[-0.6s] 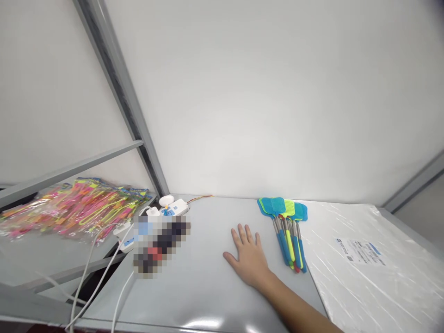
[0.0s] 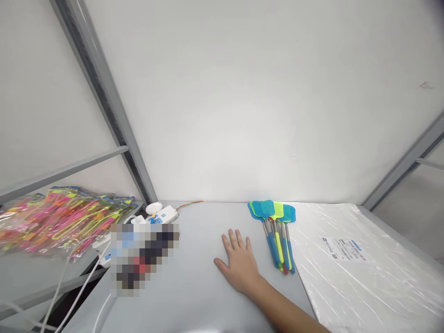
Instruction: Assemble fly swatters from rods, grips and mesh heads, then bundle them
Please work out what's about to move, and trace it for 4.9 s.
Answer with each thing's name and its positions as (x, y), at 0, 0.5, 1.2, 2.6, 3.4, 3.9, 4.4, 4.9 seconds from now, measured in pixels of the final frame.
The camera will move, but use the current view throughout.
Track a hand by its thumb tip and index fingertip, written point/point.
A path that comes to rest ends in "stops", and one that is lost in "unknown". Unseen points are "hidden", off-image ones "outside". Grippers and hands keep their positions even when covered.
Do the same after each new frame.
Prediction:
blue fly swatter: (268, 233) (268, 233) (269, 237) (225, 250) (203, 230) (216, 228) (220, 234) (220, 228)
bunch of green and blue fly swatters: (280, 235) (280, 235) (280, 235) (271, 227) (211, 240) (215, 240) (216, 240) (217, 234)
right hand: (216, 258)/(223, 235) (235, 242)/(236, 231) (266, 225)/(272, 230) (262, 233)/(272, 221) (222, 246)/(216, 230) (224, 235)/(220, 229) (222, 240)/(226, 232) (219, 241)/(221, 227)

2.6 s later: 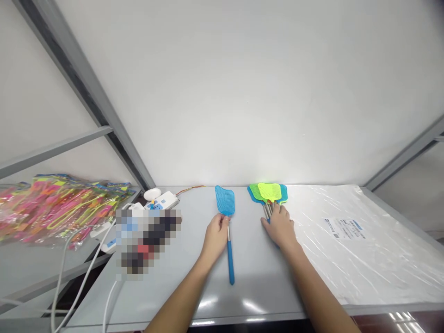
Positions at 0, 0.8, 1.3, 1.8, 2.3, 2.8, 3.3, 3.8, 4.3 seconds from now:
blue fly swatter: (228, 235) (205, 217) (219, 214) (222, 219) (222, 213) (221, 204) stops
bunch of green and blue fly swatters: (273, 211) (213, 226) (217, 226) (218, 225) (219, 219) (219, 209) (223, 209) stops
left hand: (229, 218)/(230, 222) (193, 207)/(200, 209) (207, 208)/(214, 213) (212, 237)/(207, 247) (217, 239)/(225, 237) (214, 224)/(219, 221) (235, 242)/(232, 230) (237, 251)/(230, 232) (238, 254)/(231, 234)
right hand: (265, 217)/(275, 204) (226, 231)/(218, 215) (227, 221)/(222, 214) (225, 225)/(228, 216) (222, 226)/(223, 212) (227, 214)/(221, 203) (241, 245)/(240, 224) (242, 255)/(246, 230) (242, 256)/(246, 232)

